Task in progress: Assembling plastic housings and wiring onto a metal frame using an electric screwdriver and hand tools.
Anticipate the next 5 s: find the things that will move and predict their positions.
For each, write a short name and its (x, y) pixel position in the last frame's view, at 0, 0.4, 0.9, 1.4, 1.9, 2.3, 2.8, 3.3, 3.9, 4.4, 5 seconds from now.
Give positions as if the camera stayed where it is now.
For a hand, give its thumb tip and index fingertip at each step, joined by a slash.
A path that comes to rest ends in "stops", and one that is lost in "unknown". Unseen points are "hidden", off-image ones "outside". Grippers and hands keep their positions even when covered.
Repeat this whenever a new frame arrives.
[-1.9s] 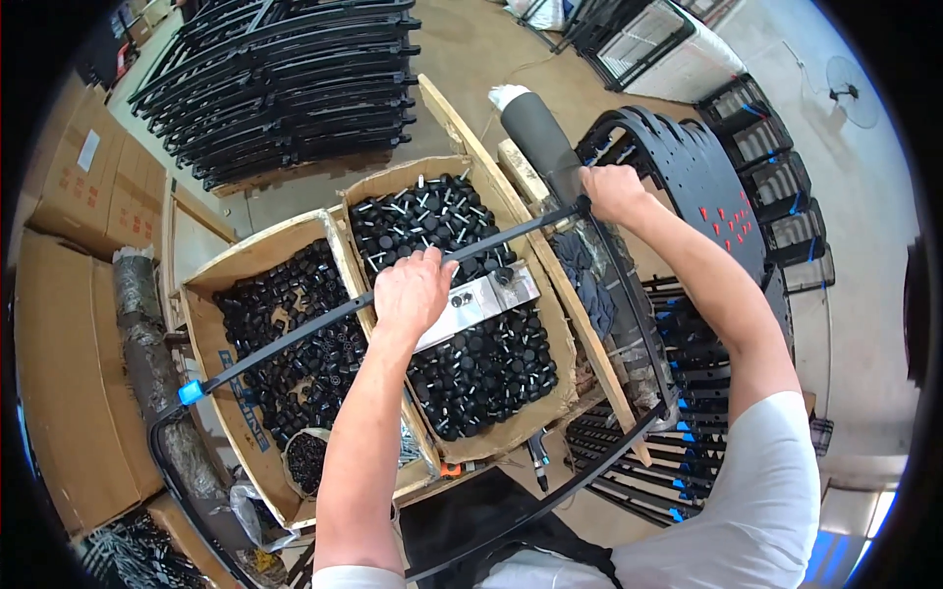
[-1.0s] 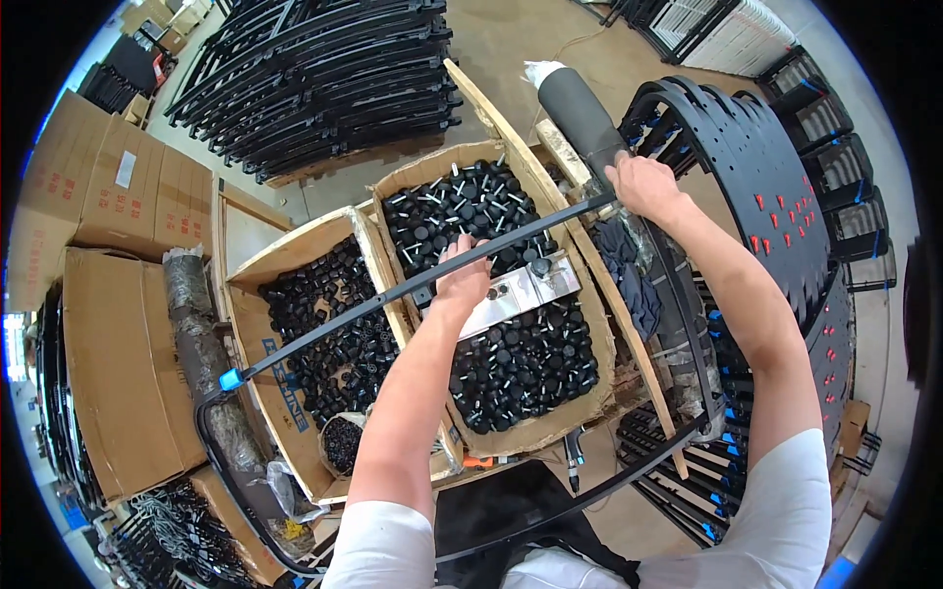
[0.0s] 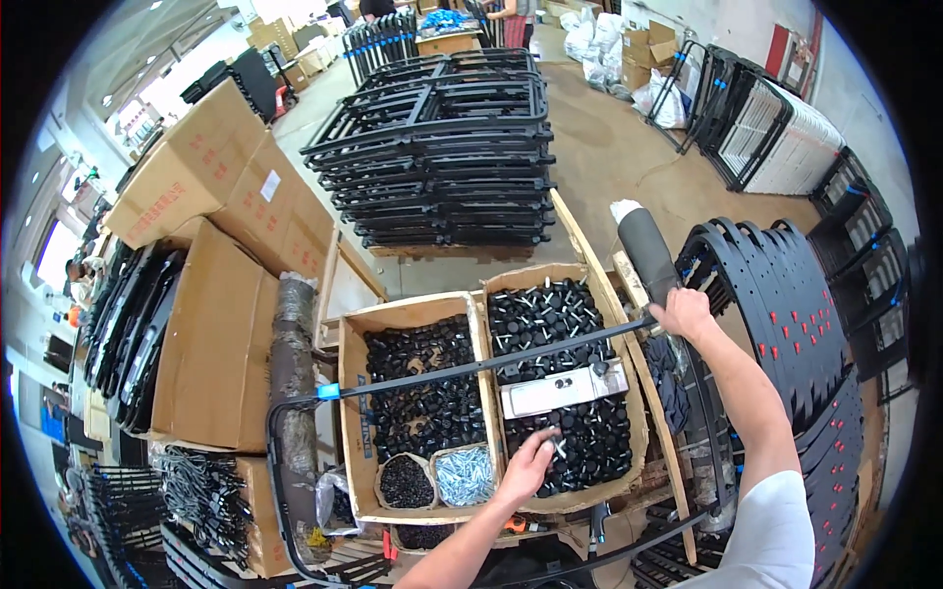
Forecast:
black metal tube frame with blue tape: (498, 361) (485, 356) (483, 353) (484, 352) (495, 348) (490, 348) (490, 350) (485, 355) (485, 355) (476, 352) (477, 346)
black knob with threaded stud: (554, 445) (532, 487) (520, 504) (523, 508) (523, 505) (518, 505) (518, 506) (506, 456) (492, 351) (487, 340) (479, 327)
black knob with threaded stud: (547, 443) (519, 491) (502, 504) (506, 507) (511, 503) (506, 502) (506, 504) (501, 470) (451, 534) (432, 556) (485, 582)
left hand: (549, 444)/(556, 437) (522, 482)/(532, 480) (522, 503)/(515, 495) (524, 509)/(517, 500) (524, 507)/(516, 496) (523, 506)/(516, 496) (524, 509)/(516, 499) (522, 471)/(500, 458) (459, 542)/(458, 526) (436, 568)/(439, 547) outside/(492, 574)
right hand: (660, 308)/(676, 307) (659, 309)/(677, 304) (661, 302)/(675, 302) (662, 302)/(677, 301) (666, 307)/(680, 306) (663, 300)/(678, 300) (666, 299)/(678, 301) (506, 467)/(513, 449) (503, 355)/(490, 347) (481, 342)/(496, 328) (471, 323)/(492, 313)

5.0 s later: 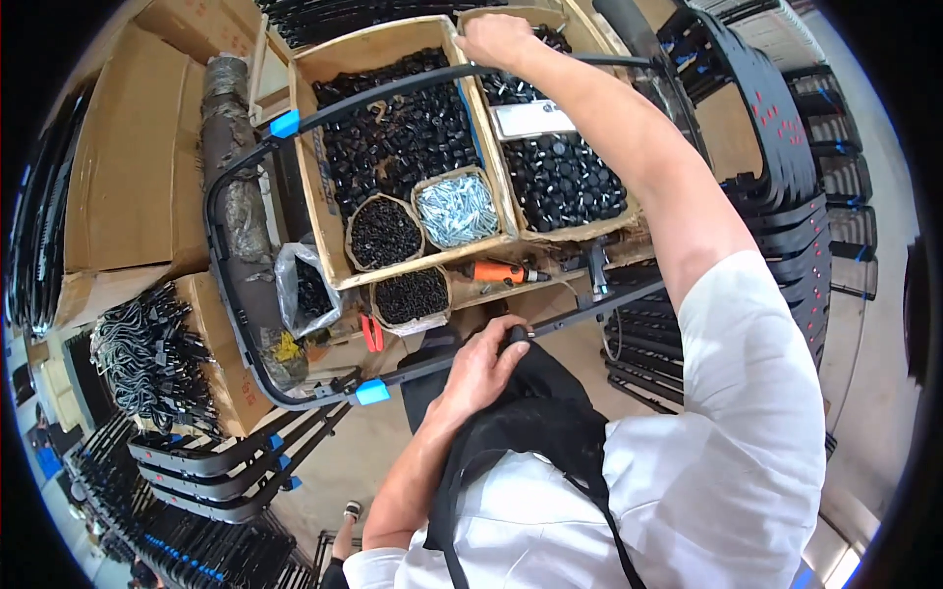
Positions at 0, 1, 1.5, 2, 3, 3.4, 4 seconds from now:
black knob with threaded stud: (466, 47) (463, 61) (471, 44) (485, 43) (482, 59) hidden hidden
black knob with threaded stud: (516, 336) (567, 329) (581, 322) (588, 323) (589, 327) hidden hidden
left hand: (525, 346)/(520, 324) (567, 335)/(574, 315) (582, 329)/(583, 321) (578, 340)/(585, 324) (592, 337)/(595, 324) (601, 318)/(592, 308) (152, 340)/(154, 335)
right hand: (459, 39)/(480, 36) (467, 51)/(486, 45) (466, 46)/(489, 42) (512, 54)/(511, 47) (513, 55)/(516, 53) (490, 65)/(488, 51) (567, 326)/(564, 306)

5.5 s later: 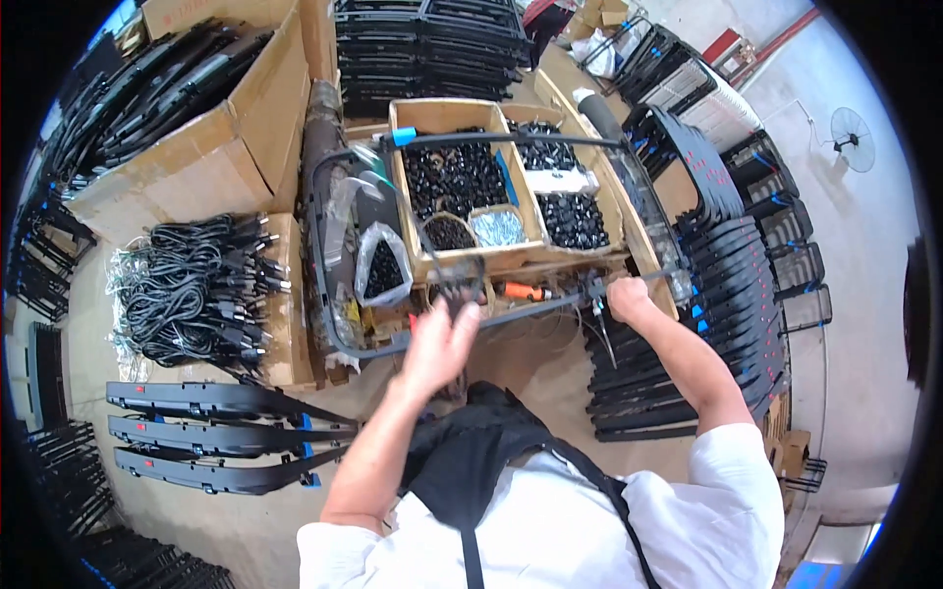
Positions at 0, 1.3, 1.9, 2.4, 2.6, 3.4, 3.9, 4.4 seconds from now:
black power cord with wire leads: (445, 287) (497, 341) (549, 291) (567, 338) (555, 360) (448, 398) (424, 403) (421, 401)
left hand: (471, 309)/(470, 299) (484, 350)/(485, 383) (464, 281)/(446, 205) (523, 343)/(520, 362) (501, 343)/(513, 341) (397, 370)/(396, 367) (395, 363)/(405, 365) (389, 366)/(398, 369)
right hand: (609, 296)/(609, 293) (576, 185)/(568, 189) (568, 296)/(546, 314) (589, 349)/(571, 360) (569, 371)/(555, 379) (454, 401)/(455, 416) (435, 407)/(433, 422) (434, 406)/(431, 422)

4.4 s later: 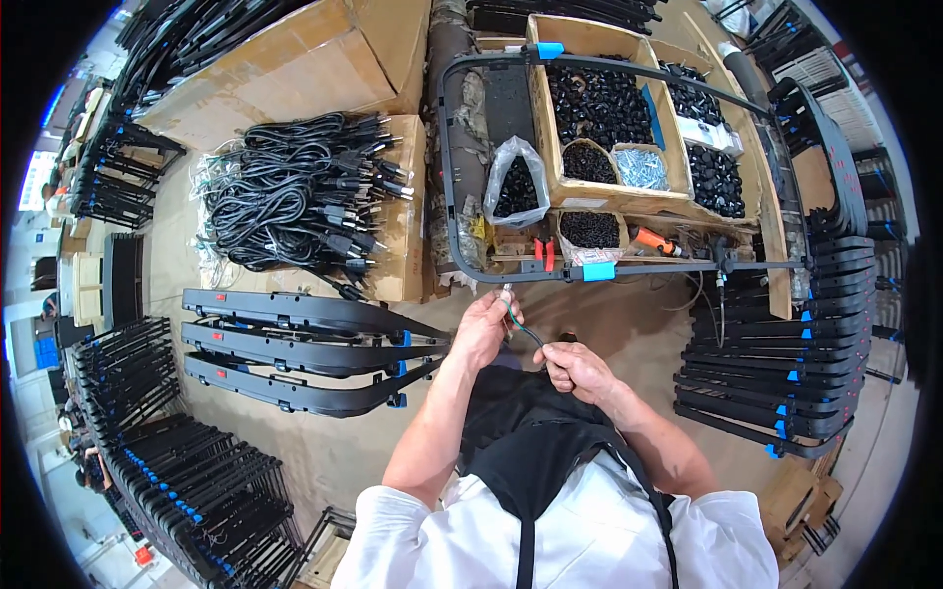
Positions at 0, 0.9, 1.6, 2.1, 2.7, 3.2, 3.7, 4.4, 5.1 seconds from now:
black power cord with wire leads: (535, 339) (538, 336) (536, 334) (534, 334) (527, 323) (519, 334) (514, 305) (500, 260) (506, 254)
left hand: (508, 295)/(516, 299) (510, 292)/(521, 296) (513, 295)/(521, 303) (511, 298)/(519, 307) (492, 327)/(484, 324) (523, 358)/(530, 357) (511, 346)/(523, 344) (510, 301)/(516, 304) (514, 295)/(522, 297)
right hand: (547, 347)/(539, 363) (546, 346)/(539, 361) (546, 346)/(539, 364) (546, 344)/(540, 364) (537, 334)/(526, 348) (537, 287)/(549, 292) (530, 194)/(527, 210) (485, 225)/(491, 239) (519, 210)/(524, 211)

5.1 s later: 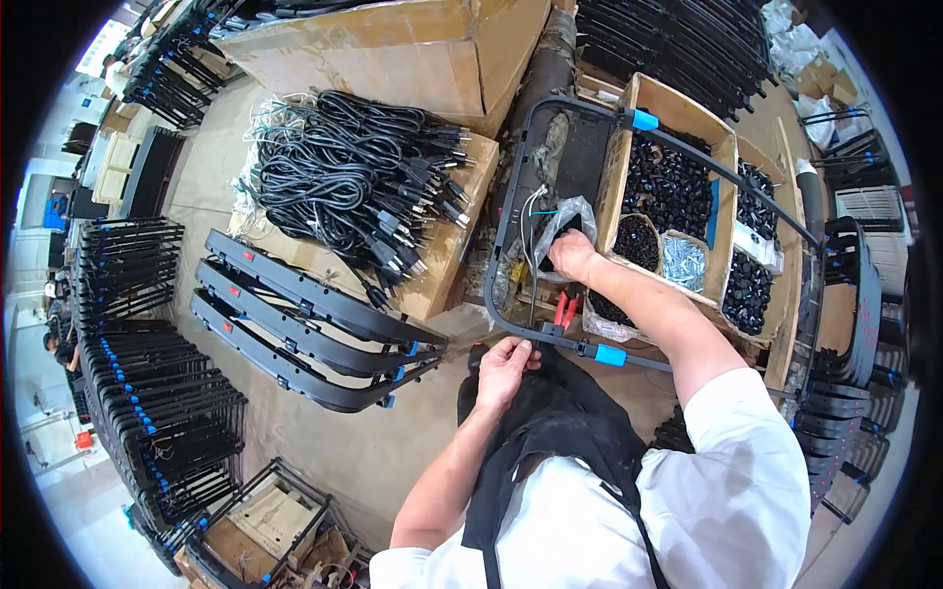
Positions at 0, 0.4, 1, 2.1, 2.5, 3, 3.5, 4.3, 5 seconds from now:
black power cord with wire leads: (532, 302) (537, 300) (535, 298) (535, 305) (536, 306) (550, 301) (532, 338) (549, 303) (536, 315)
small black plastic cord clip: hidden hidden (559, 259) (540, 351) (531, 342) (514, 346) (522, 347) stops
right hand: (557, 258)/(561, 260) (567, 248)/(571, 248) (561, 273)/(562, 278) (543, 356)/(539, 356) (535, 341)/(526, 337) (521, 355)/(516, 344) (532, 348)/(532, 339) (523, 355)/(521, 349) (568, 300)/(575, 305)

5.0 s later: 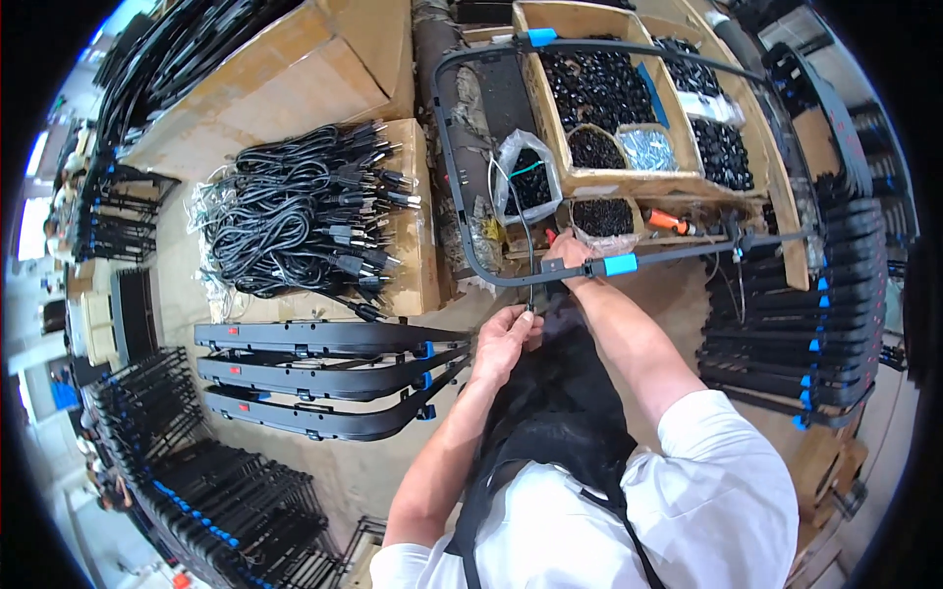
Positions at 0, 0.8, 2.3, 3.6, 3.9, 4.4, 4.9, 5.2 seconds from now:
red-handled pliers: (554, 236) (557, 340) (547, 331) (563, 253) (551, 246) stops
black vented plastic housing: hidden hidden (196, 19) (196, 19) (196, 19) (163, 43) (162, 48) (164, 30)
left hand: (531, 313)/(536, 312) (526, 307)/(533, 306) (530, 233)/(511, 238) (504, 198)/(498, 189) (175, 71)/(178, 97) (99, 145)/(108, 162) (111, 110)/(122, 121) (111, 87)/(119, 91)
right hand: (556, 241)/(566, 243) (570, 366)/(569, 315) (530, 344)/(535, 302) (543, 265)/(548, 264) (568, 283)/(567, 289) (649, 306)/(646, 300) (673, 296)/(661, 307) (677, 292)/(675, 292)

